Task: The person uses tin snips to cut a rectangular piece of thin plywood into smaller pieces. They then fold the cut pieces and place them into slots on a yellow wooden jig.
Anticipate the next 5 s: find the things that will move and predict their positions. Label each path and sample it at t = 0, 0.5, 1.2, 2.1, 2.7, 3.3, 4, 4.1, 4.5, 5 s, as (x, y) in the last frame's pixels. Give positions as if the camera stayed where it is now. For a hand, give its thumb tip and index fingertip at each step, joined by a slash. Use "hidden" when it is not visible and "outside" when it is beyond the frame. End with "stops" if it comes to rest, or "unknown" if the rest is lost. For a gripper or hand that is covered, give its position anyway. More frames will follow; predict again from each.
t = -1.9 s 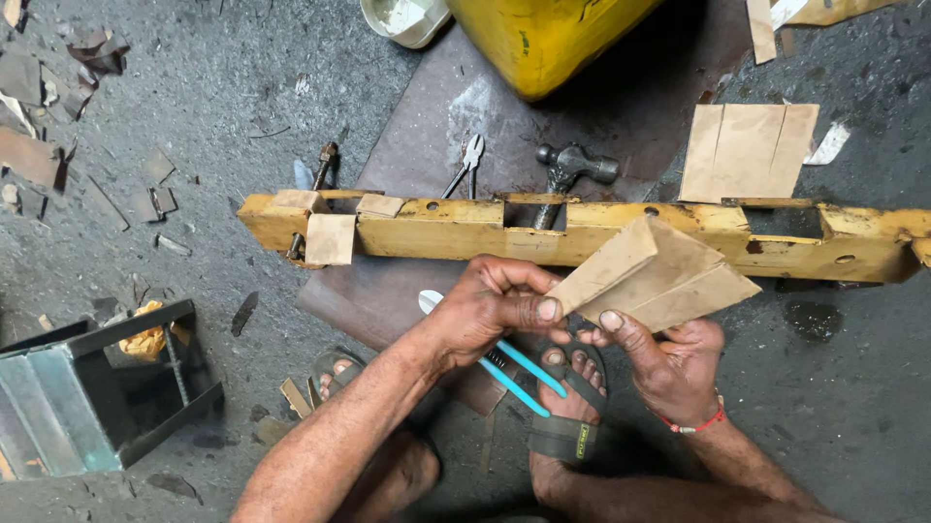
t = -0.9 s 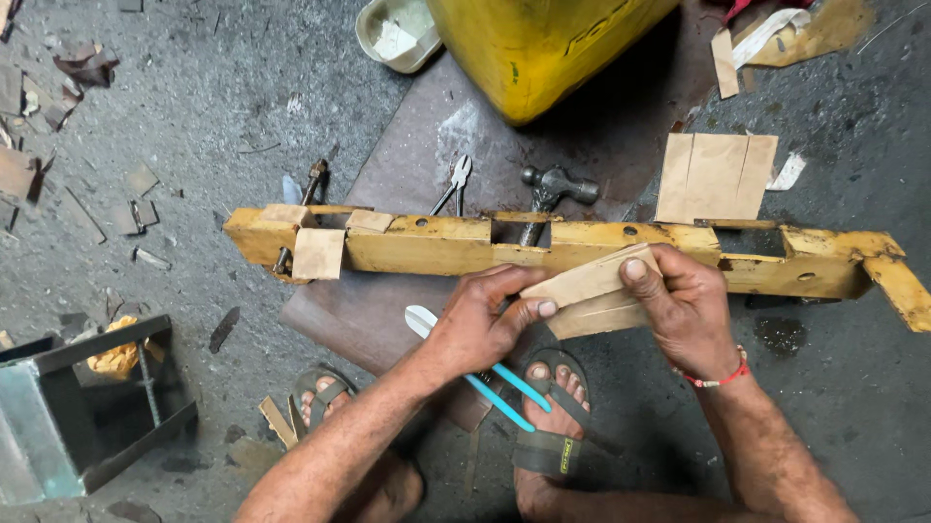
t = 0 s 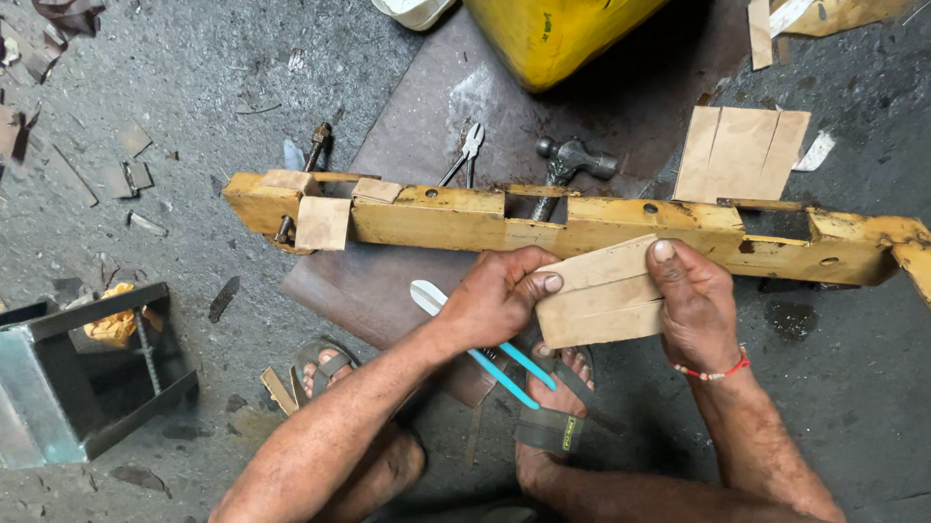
tan slit sheet piece: (601, 295) (614, 295) (615, 267) (578, 303) (579, 292) (584, 312) (557, 337) (548, 332) (562, 309) (597, 302)
left hand: (559, 282)/(563, 275) (558, 262)/(550, 288) (579, 271)/(577, 242) (549, 275)/(509, 271) (539, 267)/(517, 266) (562, 296)/(560, 272) (539, 270)/(536, 283) (534, 268)/(527, 282) (529, 257)/(564, 262) (584, 287)/(575, 251)
right hand: (662, 250)/(633, 257) (670, 267)/(666, 244) (664, 271)/(686, 254) (602, 322)/(604, 292) (590, 296)/(589, 282) (587, 308)/(590, 293) (544, 343)/(551, 321) (533, 350)/(542, 319) (602, 330)/(596, 307) (620, 297)/(614, 255)

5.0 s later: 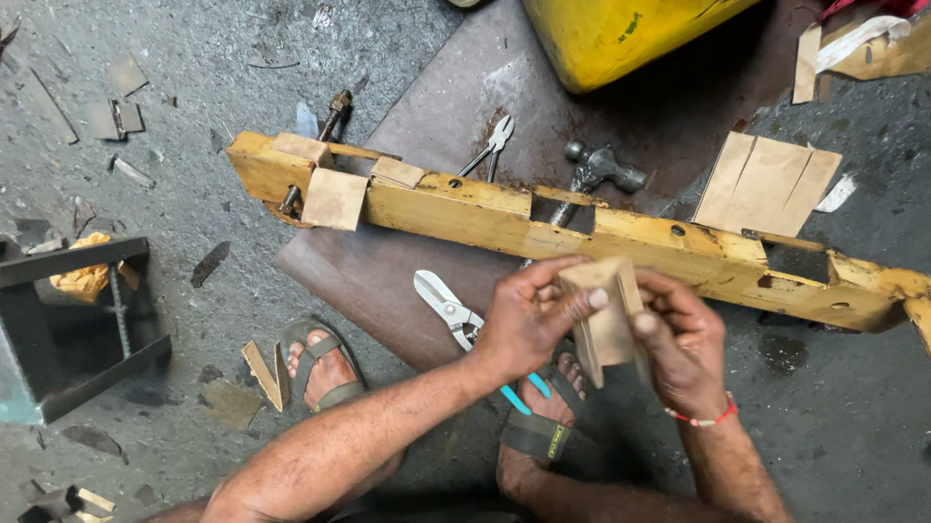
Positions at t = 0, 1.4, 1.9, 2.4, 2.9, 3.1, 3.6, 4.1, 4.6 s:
tan slit sheet piece: (608, 315) (573, 201) (577, 201) (575, 201) (572, 212) (572, 215) (576, 216) (558, 340) (545, 354)
long yellow slotted jig: (608, 240) (608, 240) (608, 240) (608, 240) (608, 240) (608, 240) (605, 254) (600, 319) (590, 337)
left hand: (599, 299)/(591, 261) (556, 197)/(570, 152) (550, 187)/(567, 156) (558, 206)/(555, 184) (556, 228)/(564, 201) (561, 232)/(564, 196) (523, 265)/(570, 183) (499, 327)/(563, 255) (494, 341)/(558, 267)
right hand: (632, 314)/(631, 270) (583, 184)/(596, 178) (585, 192)/(585, 147) (587, 188)/(593, 141) (580, 222)/(580, 187) (583, 214)/(582, 196) (582, 229)/(596, 154) (575, 350)/(603, 270) (573, 352)/(589, 280)

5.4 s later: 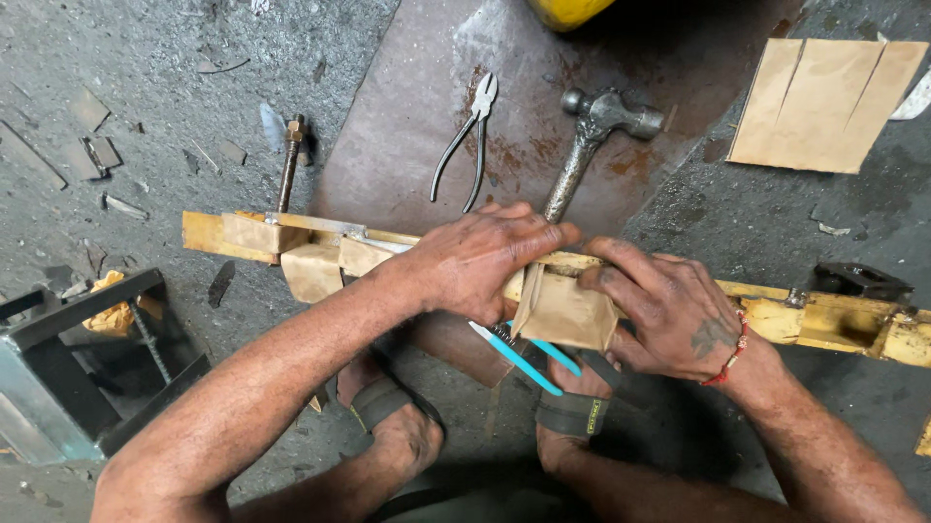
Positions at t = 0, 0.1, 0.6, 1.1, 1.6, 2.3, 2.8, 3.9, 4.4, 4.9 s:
tan slit sheet piece: (564, 307) (570, 297) (585, 288) (585, 284) (581, 299) (576, 317) (568, 350) (557, 332) (565, 349) (566, 356)
long yellow slotted jig: (611, 288) (607, 282) (604, 266) (609, 266) (621, 282) (615, 290) (610, 314) (609, 311) (594, 321) (600, 321)
left hand: (509, 318)/(571, 230) (519, 313)/(589, 226) (523, 313)/(599, 185) (519, 308)/(582, 203) (514, 310)/(553, 279) (492, 324)/(575, 298) (493, 346)/(552, 320) (507, 342)/(571, 302) (533, 333)/(585, 272) (532, 336)/(580, 283)
right hand: (606, 330)/(587, 278) (595, 329)/(590, 277) (557, 455)/(621, 288) (612, 375)/(639, 172) (618, 335)/(569, 228) (623, 344)/(547, 217) (611, 370)/(547, 242) (616, 364)/(541, 224) (609, 350)/(557, 248) (606, 356)/(566, 269)

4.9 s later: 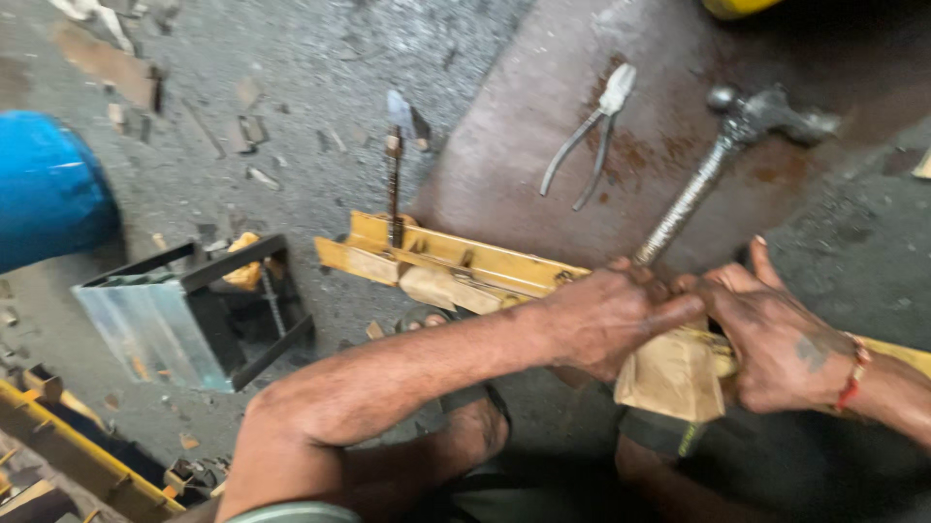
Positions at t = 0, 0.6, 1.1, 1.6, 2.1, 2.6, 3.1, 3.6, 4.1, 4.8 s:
tan slit sheet piece: (672, 373) (686, 330) (695, 298) (704, 289) (705, 306) (710, 293) (727, 297) (723, 289) (705, 289) (701, 283)
long yellow slotted jig: (716, 341) (735, 317) (725, 273) (731, 275) (761, 279) (768, 271) (767, 280) (762, 289) (759, 291) (770, 285)
left hand: (633, 345)/(700, 297) (652, 343)/(686, 291) (637, 314)/(727, 246) (643, 303)/(717, 249) (636, 299)/(703, 252) (634, 289)/(726, 232) (651, 302)/(754, 235) (661, 317)/(721, 239) (654, 292)/(695, 247) (628, 329)/(714, 275)
right hand: (714, 378)/(679, 278) (674, 372)/(696, 316) (693, 315)/(731, 318) (692, 310)/(716, 272) (675, 358)/(695, 328) (725, 337)/(730, 332) (723, 329)/(755, 342) (705, 296)/(730, 307) (695, 332)/(884, 340) (680, 302)/(732, 310)

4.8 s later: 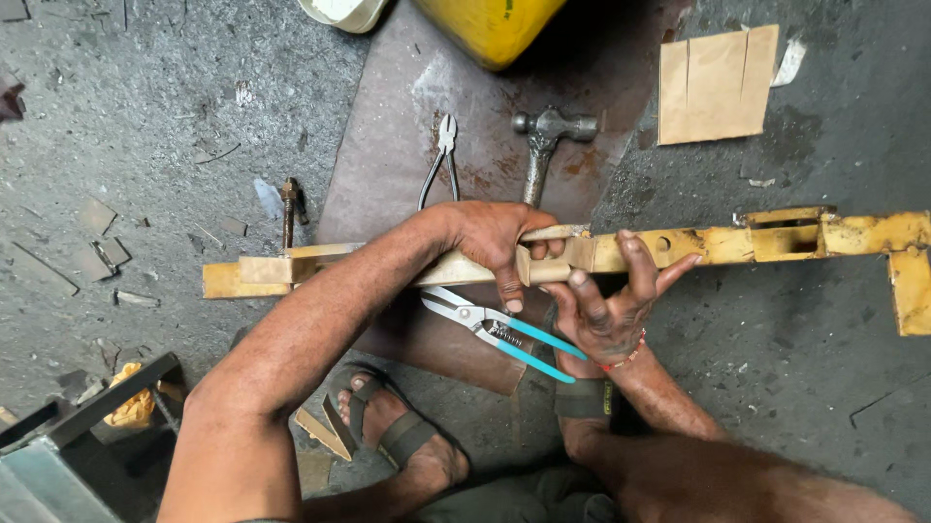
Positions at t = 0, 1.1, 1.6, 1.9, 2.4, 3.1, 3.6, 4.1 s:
tan slit sheet piece: (553, 264) (563, 251) (564, 261) (554, 256) (538, 273) (527, 240) (515, 201) (511, 202)
long yellow slotted jig: (599, 251) (585, 246) (582, 254) (587, 248) (582, 262) (590, 225) (575, 193) (575, 193)
left hand: (514, 319)/(561, 256) (532, 308)/(580, 264) (540, 296)/(587, 256) (558, 259)/(555, 253) (508, 288)/(523, 275) (526, 192)/(525, 190) (498, 165)/(477, 170) (478, 152)/(487, 161)
right hand: (548, 287)/(576, 274) (571, 282)/(584, 245) (563, 284)/(580, 250) (558, 281)/(577, 248) (549, 294)/(570, 262) (543, 273)/(552, 195) (533, 193)/(551, 133) (544, 147)/(538, 118)

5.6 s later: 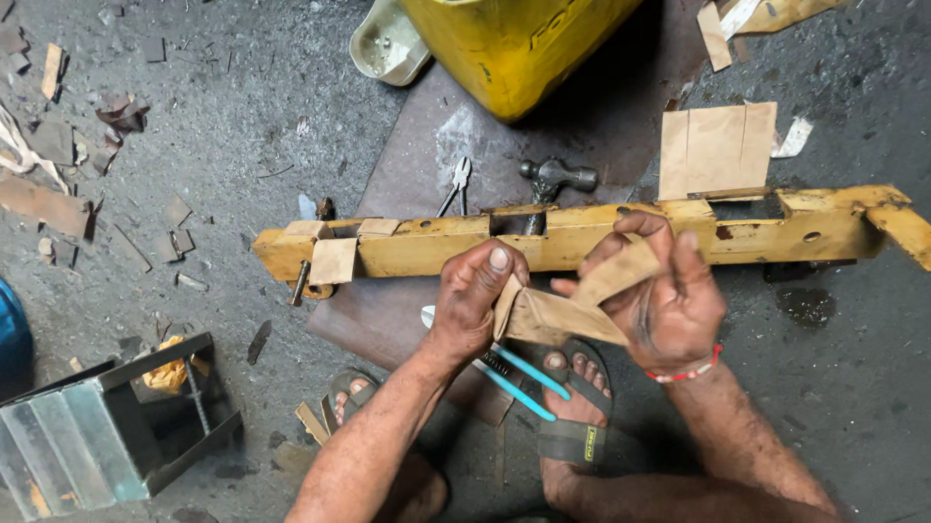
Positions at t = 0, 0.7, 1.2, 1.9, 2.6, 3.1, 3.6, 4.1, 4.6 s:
tan slit sheet piece: (567, 302) (533, 324) (545, 307) (571, 335) (548, 317) (580, 306) (574, 337) (523, 232) (527, 247)
left hand: (507, 255)/(527, 281) (505, 242)/(523, 274) (500, 234)/(520, 263) (558, 274)/(574, 300) (540, 249)/(557, 259) (568, 290)/(554, 277) (565, 318)/(549, 306) (504, 219)/(503, 178) (510, 240)/(512, 201)
right hand: (693, 237)/(625, 228) (579, 358)/(572, 347) (597, 310)/(589, 299) (587, 334)/(582, 321) (568, 318)/(569, 305) (585, 310)/(626, 258) (589, 335)/(591, 301) (545, 225)/(542, 195) (555, 247)/(549, 207)

